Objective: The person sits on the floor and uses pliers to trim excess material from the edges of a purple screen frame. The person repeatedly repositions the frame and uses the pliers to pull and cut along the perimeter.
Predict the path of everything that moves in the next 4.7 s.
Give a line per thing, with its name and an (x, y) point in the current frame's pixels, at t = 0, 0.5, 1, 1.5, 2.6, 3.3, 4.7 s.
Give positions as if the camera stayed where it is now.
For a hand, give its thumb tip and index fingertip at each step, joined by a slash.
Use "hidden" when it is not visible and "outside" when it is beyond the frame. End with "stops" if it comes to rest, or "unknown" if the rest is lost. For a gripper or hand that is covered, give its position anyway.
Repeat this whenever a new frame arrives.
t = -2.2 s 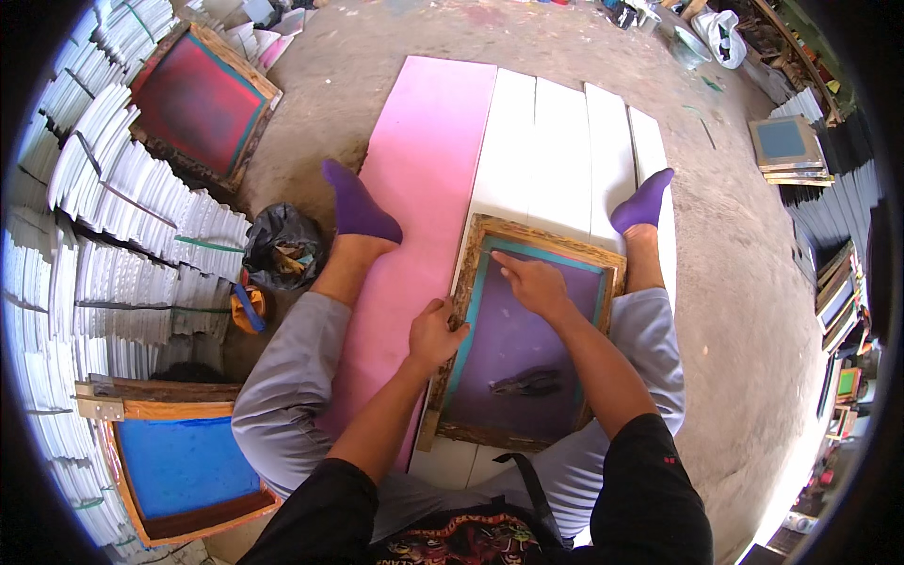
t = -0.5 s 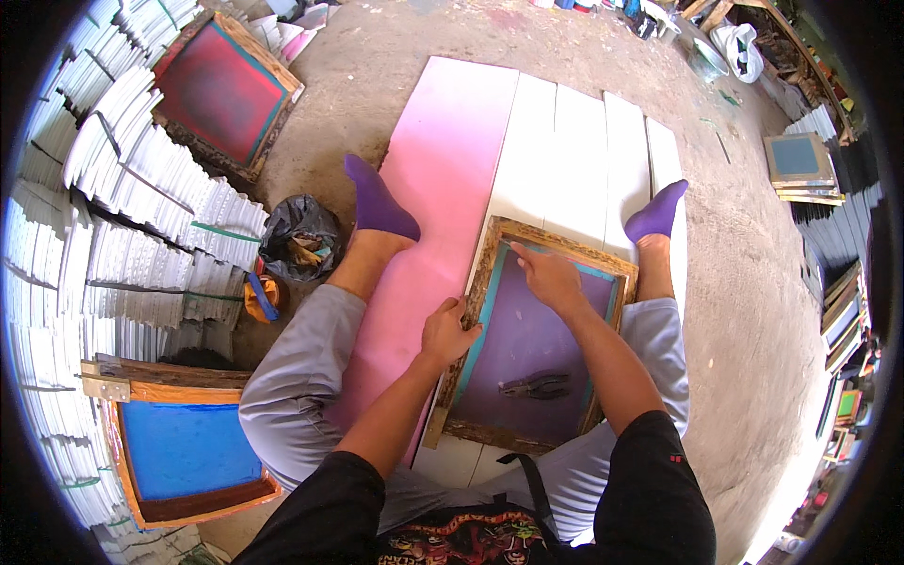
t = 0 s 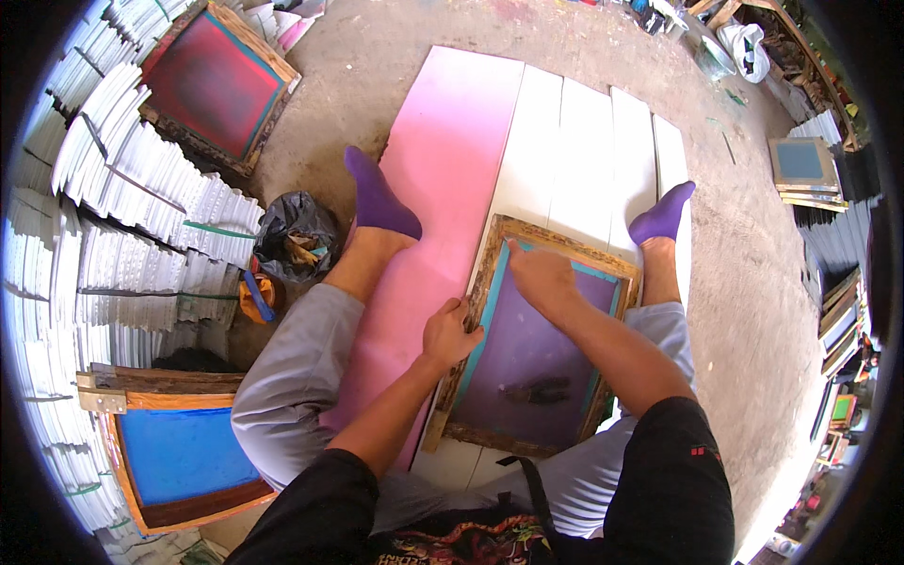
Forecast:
left hand: (480, 332)/(466, 300) (478, 331)/(464, 300) (479, 331)/(466, 299) (483, 330)/(468, 298) (479, 331)/(466, 302) (479, 330)/(465, 298) (480, 351)/(458, 325)
right hand: (521, 260)/(516, 246) (512, 258)/(504, 240) (522, 262)/(518, 245) (526, 258)/(522, 241) (524, 255)/(517, 236) (521, 265)/(517, 246) (520, 281)/(528, 255)

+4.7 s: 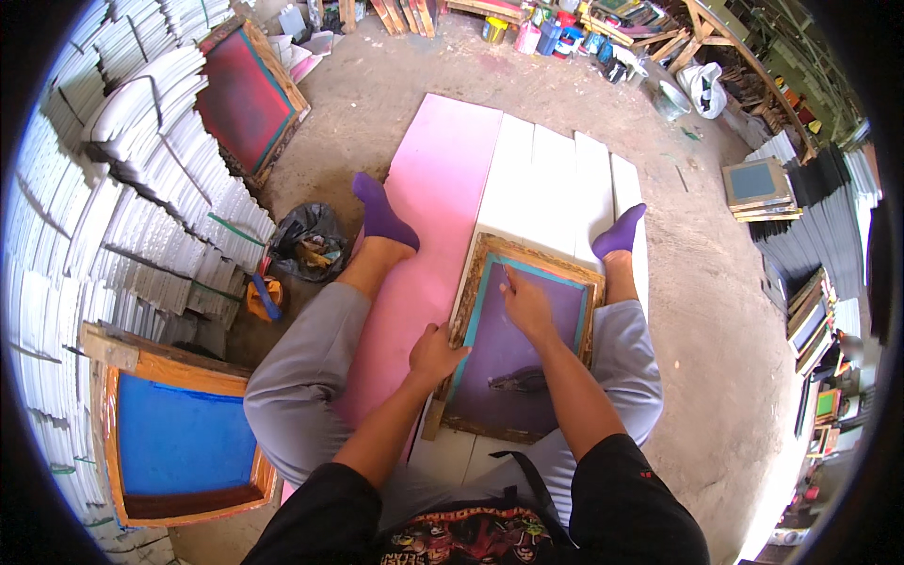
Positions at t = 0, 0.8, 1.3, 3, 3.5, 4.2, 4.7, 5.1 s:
wooden frame with purple screen: (520, 339) (533, 350) (529, 334) (539, 292) (541, 305) (528, 284) stops
black pliers: (517, 381) (517, 381) (517, 381) (517, 381) (517, 381) (517, 381) (561, 286) (567, 294)
red-handled screwdriver: (506, 282) (553, 360) (585, 380) (597, 365) (557, 346) (534, 313) stops
left hand: (469, 351)/(448, 330) (462, 384)/(446, 379) (435, 368)/(451, 365) (492, 362)/(501, 328) (488, 337)/(484, 307) (456, 335)/(460, 309) (468, 351)/(472, 330) (468, 347)/(471, 330)
right hand: (504, 287)/(509, 267) (538, 361)/(550, 353) (561, 380)/(580, 370) (575, 361)/(582, 356) (541, 348)/(549, 341) (529, 327)/(536, 316) (550, 297)/(575, 286) (564, 306)/(572, 299)

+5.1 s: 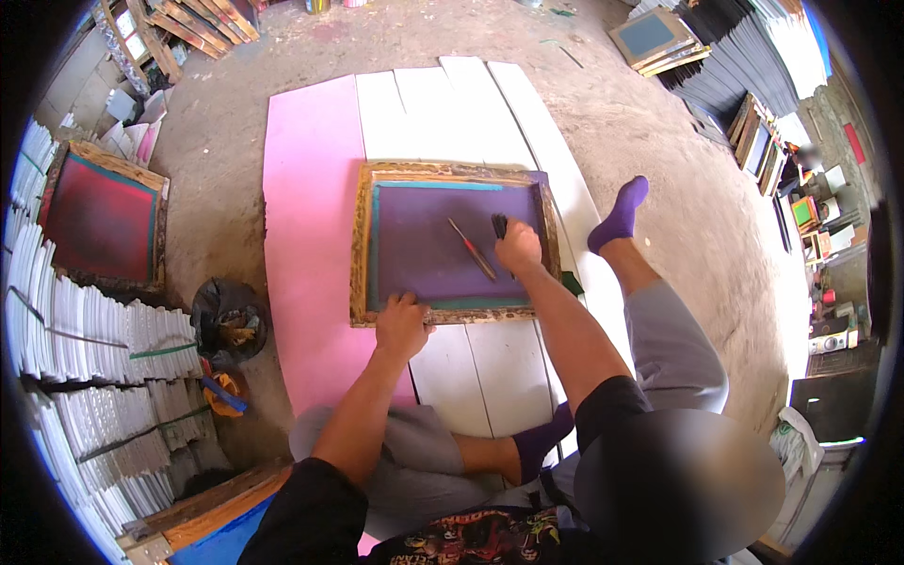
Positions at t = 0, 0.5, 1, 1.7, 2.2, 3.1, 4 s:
wooden frame with purple screen: (453, 243) (456, 261) (456, 261) (458, 251) (480, 264) stops
black pliers: (501, 229) (527, 308) (478, 379) (491, 336) (502, 360) (448, 392) (446, 393)
left hand: (430, 331)/(424, 312) (479, 336)/(464, 323) (468, 369)/(459, 369) (358, 313)/(355, 315) (407, 333)/(397, 339) (398, 351)/(396, 348) (408, 350)/(406, 349)
right hand: (504, 240)/(509, 228) (526, 285)/(536, 276) (492, 383)/(493, 347) (477, 336)/(482, 338) (496, 339)/(494, 343) (444, 389)/(451, 392) (446, 396)/(456, 398)

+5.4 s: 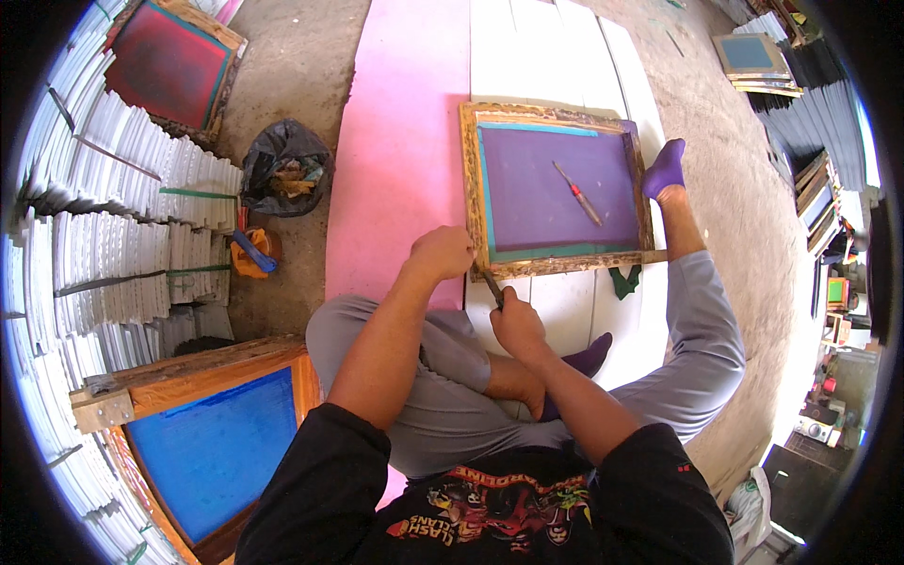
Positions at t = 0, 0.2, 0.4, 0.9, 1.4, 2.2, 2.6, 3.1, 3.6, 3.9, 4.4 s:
black pliers: (497, 294) (496, 294) (475, 295) (478, 305) (501, 308) (496, 295) (498, 304) (460, 291) (436, 282) (520, 304) (515, 305)
left hand: (471, 255)/(463, 253) (471, 254)/(462, 253) (462, 267)/(450, 272) (422, 244)/(408, 243) (461, 246)/(448, 247) (470, 256)/(458, 252) (470, 255)/(458, 253) (449, 243)/(435, 252) (404, 227)/(395, 234) (469, 257)/(459, 250) (484, 276)/(480, 269)
right hand: (499, 311)/(508, 303) (498, 311)/(506, 302) (475, 310)/(483, 301) (470, 306)/(467, 309) (500, 297)/(484, 305) (504, 312)/(507, 305) (494, 321)/(497, 321) (455, 309)/(462, 312) (429, 283)/(432, 293) (508, 305)/(517, 318) (508, 308)/(515, 319)

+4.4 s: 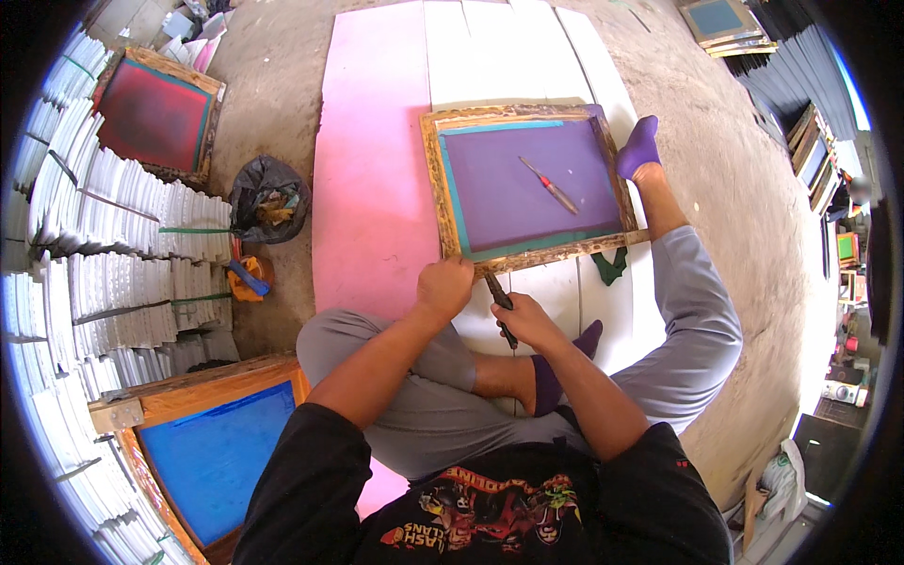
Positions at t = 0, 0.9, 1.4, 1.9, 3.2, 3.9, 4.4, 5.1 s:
black pliers: (501, 304) (496, 304) (494, 304) (492, 299) (476, 291) (480, 297) (476, 294) (490, 298)
left hand: (467, 279)/(462, 272) (471, 276)/(466, 274) (457, 289)/(456, 283) (457, 288)/(455, 282) (461, 265)/(447, 267) stops
right hand: (494, 307)/(503, 317) (487, 306)/(496, 318) (486, 308)/(497, 317) (484, 305)/(494, 313) (471, 307)/(479, 305) (467, 308)/(468, 310) (466, 307)/(476, 302) (477, 302)/(481, 307)

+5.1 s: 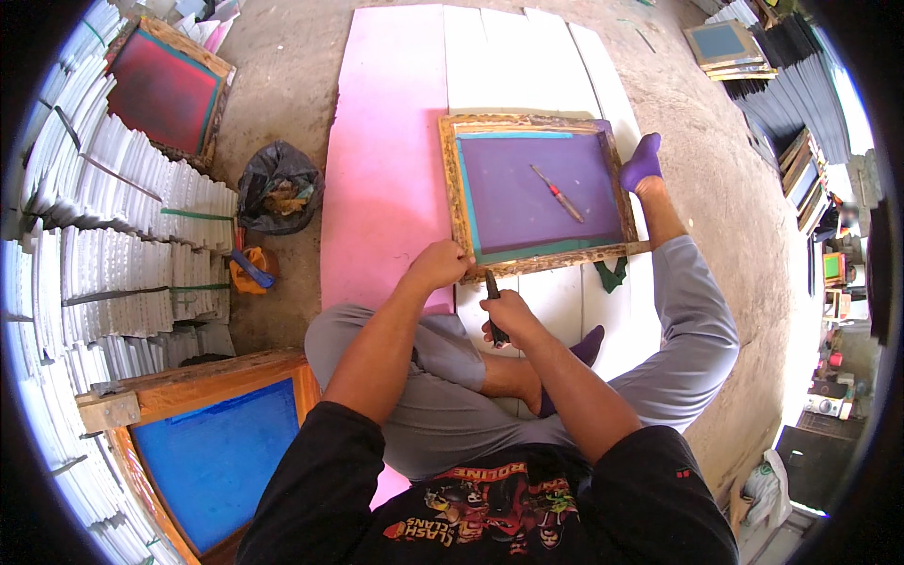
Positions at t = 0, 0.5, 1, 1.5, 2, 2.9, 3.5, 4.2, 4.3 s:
black pliers: (494, 301) (487, 296) (470, 300) (458, 298) (511, 299) (505, 291) (509, 292) (440, 297) (438, 297)
left hand: (473, 263)/(459, 268) (472, 266)/(459, 268) (469, 269)/(456, 278) (417, 256)/(400, 260) (461, 279)/(446, 277) (461, 281)/(451, 274) (460, 281)/(448, 279) (424, 260)/(420, 269) (423, 260)/(417, 269)
right hand: (482, 304)/(485, 310) (483, 312)/(485, 311) (466, 318)/(472, 311) (448, 303)/(458, 313) (505, 311)/(516, 311) (521, 306)/(519, 299) (519, 302)/(516, 292) (429, 302)/(432, 306) (427, 302)/(430, 306)

